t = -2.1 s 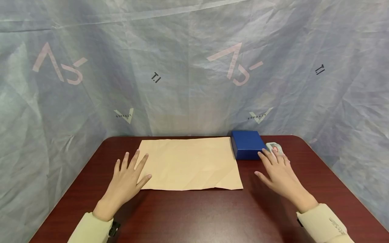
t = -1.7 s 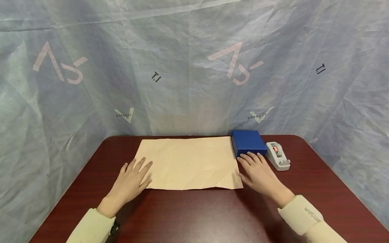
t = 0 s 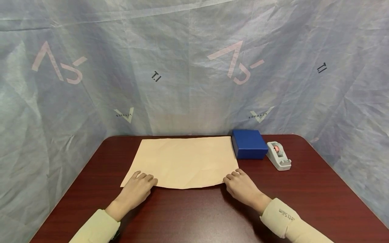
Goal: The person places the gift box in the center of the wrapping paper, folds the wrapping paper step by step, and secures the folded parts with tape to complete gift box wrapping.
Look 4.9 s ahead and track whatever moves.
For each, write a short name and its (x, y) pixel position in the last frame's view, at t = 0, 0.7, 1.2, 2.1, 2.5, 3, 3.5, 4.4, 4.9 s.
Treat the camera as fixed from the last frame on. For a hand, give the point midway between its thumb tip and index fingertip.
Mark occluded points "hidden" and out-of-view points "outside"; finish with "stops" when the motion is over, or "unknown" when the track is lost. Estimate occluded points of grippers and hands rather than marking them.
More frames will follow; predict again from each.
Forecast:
green and tan wrapping paper: (185, 162) (186, 163) (185, 165) (187, 178) (187, 184) (187, 187) stops
left hand: (151, 186) (146, 180) (142, 182) (142, 197) (137, 207) (143, 221) (149, 204) (186, 168) (205, 156)
right hand: (228, 184) (231, 177) (233, 178) (238, 200) (238, 211) (239, 219) (239, 206) (256, 158) (262, 148)

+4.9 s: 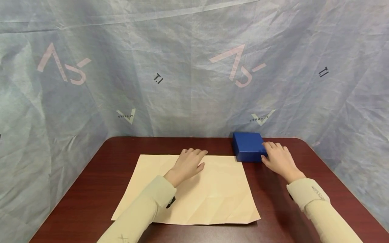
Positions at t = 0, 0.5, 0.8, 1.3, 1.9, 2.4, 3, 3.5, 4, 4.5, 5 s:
blue gift box: (250, 146) (250, 146) (250, 146) (250, 146) (250, 148) (250, 148) (250, 148) (248, 146) (239, 147) (219, 152) (200, 162)
left hand: (206, 158) (223, 151) (231, 152) (240, 153) (240, 154) (240, 154) (241, 152) (238, 149) (228, 150) (207, 157) (186, 168)
right hand: (263, 150) (265, 149) (265, 150) (263, 150) (264, 152) (263, 152) (263, 151) (261, 150) (252, 150) (232, 157) (212, 166)

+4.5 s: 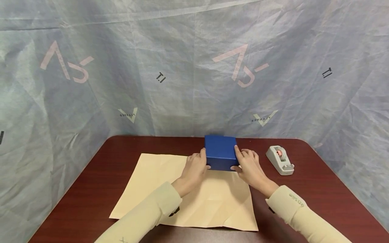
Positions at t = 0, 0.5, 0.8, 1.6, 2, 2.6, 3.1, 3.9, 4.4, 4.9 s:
green and tan wrapping paper: (187, 191) (187, 191) (187, 191) (187, 191) (187, 191) (188, 191) (199, 189) (212, 185) stops
blue gift box: (221, 152) (202, 161) (192, 167) (186, 174) (185, 174) (186, 175) (198, 173) (212, 169) (213, 169) (209, 169)
left hand: (208, 157) (188, 168) (178, 175) (171, 182) (170, 182) (171, 183) (182, 181) (195, 177) stops
right hand: (234, 157) (214, 166) (206, 172) (199, 180) (200, 181) (205, 182) (215, 180) (226, 177) (227, 177) (232, 178)

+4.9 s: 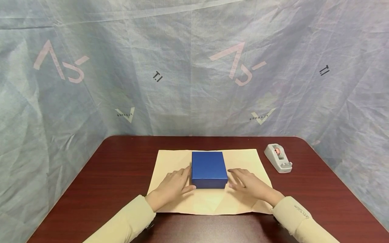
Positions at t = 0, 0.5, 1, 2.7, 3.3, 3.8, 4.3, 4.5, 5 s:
green and tan wrapping paper: (210, 184) (210, 184) (210, 184) hidden (203, 186) (203, 180) stops
left hand: (193, 176) (200, 161) (200, 160) unknown
right hand: (230, 177) (254, 172) (271, 177) unknown

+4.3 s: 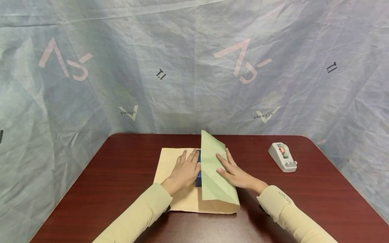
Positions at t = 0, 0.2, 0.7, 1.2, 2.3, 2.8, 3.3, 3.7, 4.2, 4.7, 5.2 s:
right hand: (218, 162) (218, 162) (226, 153) (222, 148) (226, 141) (225, 138) (226, 137) (224, 147) (227, 163) (228, 168) (222, 164)

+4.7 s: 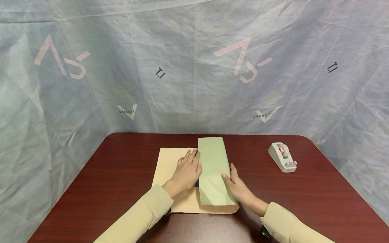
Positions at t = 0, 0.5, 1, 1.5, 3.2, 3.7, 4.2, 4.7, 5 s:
green and tan wrapping paper: (203, 179) (203, 178) (203, 178) hidden hidden (212, 175) stops
right hand: (228, 168) (221, 165) (219, 165) unknown

